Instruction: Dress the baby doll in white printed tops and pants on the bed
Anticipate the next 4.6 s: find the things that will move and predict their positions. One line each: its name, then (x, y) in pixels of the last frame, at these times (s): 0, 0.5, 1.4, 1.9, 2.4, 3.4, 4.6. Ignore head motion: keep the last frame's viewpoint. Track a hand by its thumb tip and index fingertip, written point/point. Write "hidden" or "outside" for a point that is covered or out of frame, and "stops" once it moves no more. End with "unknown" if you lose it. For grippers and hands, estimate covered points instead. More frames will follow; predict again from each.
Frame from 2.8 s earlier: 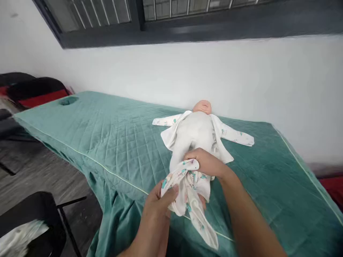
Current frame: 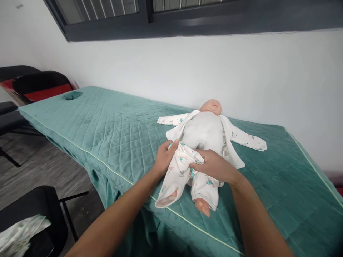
white printed baby pants: (186, 173) (190, 170) (194, 171) stops
white printed baby top: (226, 138) (226, 138) (226, 138) (228, 138) (229, 137) (228, 128) (228, 128)
left hand: (179, 140)/(175, 151) (184, 133)/(176, 142) (184, 134)/(181, 142) (181, 123)/(179, 123) (176, 117)/(175, 122) (191, 129)/(189, 131) (190, 135)/(186, 137)
right hand: (192, 163)/(189, 163) (193, 153)/(188, 148) (202, 144)/(199, 147) (229, 138)/(232, 140) (237, 136)/(240, 138) (221, 143)/(221, 146) (210, 151)/(210, 156)

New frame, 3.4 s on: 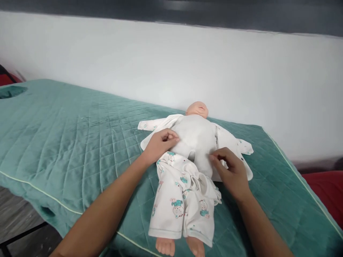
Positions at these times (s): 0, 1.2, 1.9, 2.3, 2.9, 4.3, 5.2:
white printed baby pants: (185, 194) (185, 191) (189, 184) (188, 185) (187, 184) (195, 186) (193, 186)
left hand: (178, 139)/(176, 140) (178, 149)/(172, 150) (173, 136)/(169, 139) (171, 152)/(170, 147) (170, 142)/(169, 141) (174, 147)/(181, 143) (172, 144)/(171, 141)
right hand: (213, 156)/(213, 158) (204, 169)/(203, 174) (221, 152)/(219, 145) (215, 157)/(214, 154) (213, 156)/(214, 153) (212, 154)/(205, 145) (216, 152)/(213, 149)

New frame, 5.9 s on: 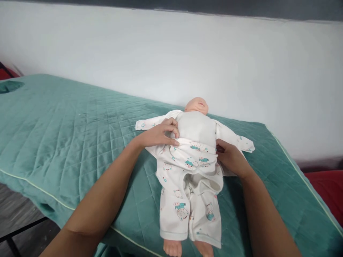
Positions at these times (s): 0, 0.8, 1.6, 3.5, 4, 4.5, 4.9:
left hand: (180, 145)/(177, 140) (181, 127)/(176, 127) (176, 133)/(170, 133) (176, 132)/(179, 130) (174, 139)/(179, 136) (176, 139)/(181, 138) (183, 139)/(187, 133)
right hand: (212, 153)/(210, 151) (208, 142)/(213, 148) (215, 141)/(216, 139) (213, 143)/(211, 144) (212, 147)/(209, 144) (208, 150)/(205, 144) (207, 150)/(203, 145)

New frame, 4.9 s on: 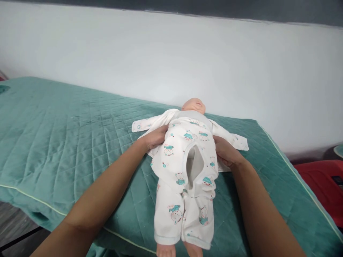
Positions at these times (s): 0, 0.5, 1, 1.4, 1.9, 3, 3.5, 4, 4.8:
white printed baby pants: (185, 181) (184, 182) (182, 183) (183, 183) (185, 183) (184, 182) (186, 174) (187, 174) (185, 171)
left hand: (178, 138)/(182, 132) (180, 132)/(181, 133) (182, 131)/(179, 135) (184, 126)/(181, 136) unknown
right hand: (203, 148)/(198, 143) (202, 143)/(200, 139) (200, 145)/(196, 140) (200, 144)/(197, 141) (206, 142)/(203, 143) (202, 133)/(206, 137) (202, 119)/(205, 125) (202, 120)/(204, 125) (205, 125)/(197, 119)

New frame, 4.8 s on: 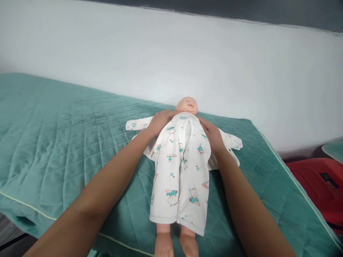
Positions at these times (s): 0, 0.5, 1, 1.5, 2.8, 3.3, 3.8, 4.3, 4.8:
white printed baby pants: (181, 170) (181, 167) (182, 169) (182, 167) (181, 177) (183, 169) (184, 173) (181, 176) (183, 171)
right hand: (200, 123)/(193, 118) (209, 134)/(206, 131) (202, 139)/(197, 135) (202, 137)/(202, 136) (173, 244)/(168, 253) (199, 236)/(198, 221) (208, 256)/(204, 256) (220, 213)/(215, 207) (201, 169)/(192, 165)

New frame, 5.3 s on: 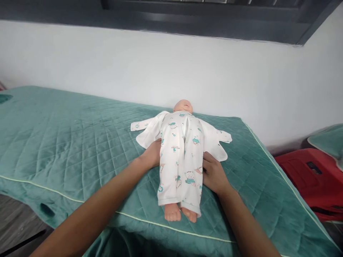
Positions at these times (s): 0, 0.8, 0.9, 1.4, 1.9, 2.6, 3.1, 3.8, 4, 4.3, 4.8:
white printed baby pants: (181, 161) (179, 176) stops
white printed baby top: (210, 138) (208, 143) (208, 141) (188, 134) (182, 139) (182, 140) (182, 141) stops
right hand: (197, 165)/(193, 169) (221, 153)/(226, 157) (222, 151)/(226, 156) (190, 159)/(194, 160) (191, 114)/(189, 114) (185, 116)/(188, 118) (187, 113)/(192, 118) (182, 114)/(183, 114) (181, 116)/(182, 114) (180, 116)/(183, 113) (181, 121)/(186, 122)

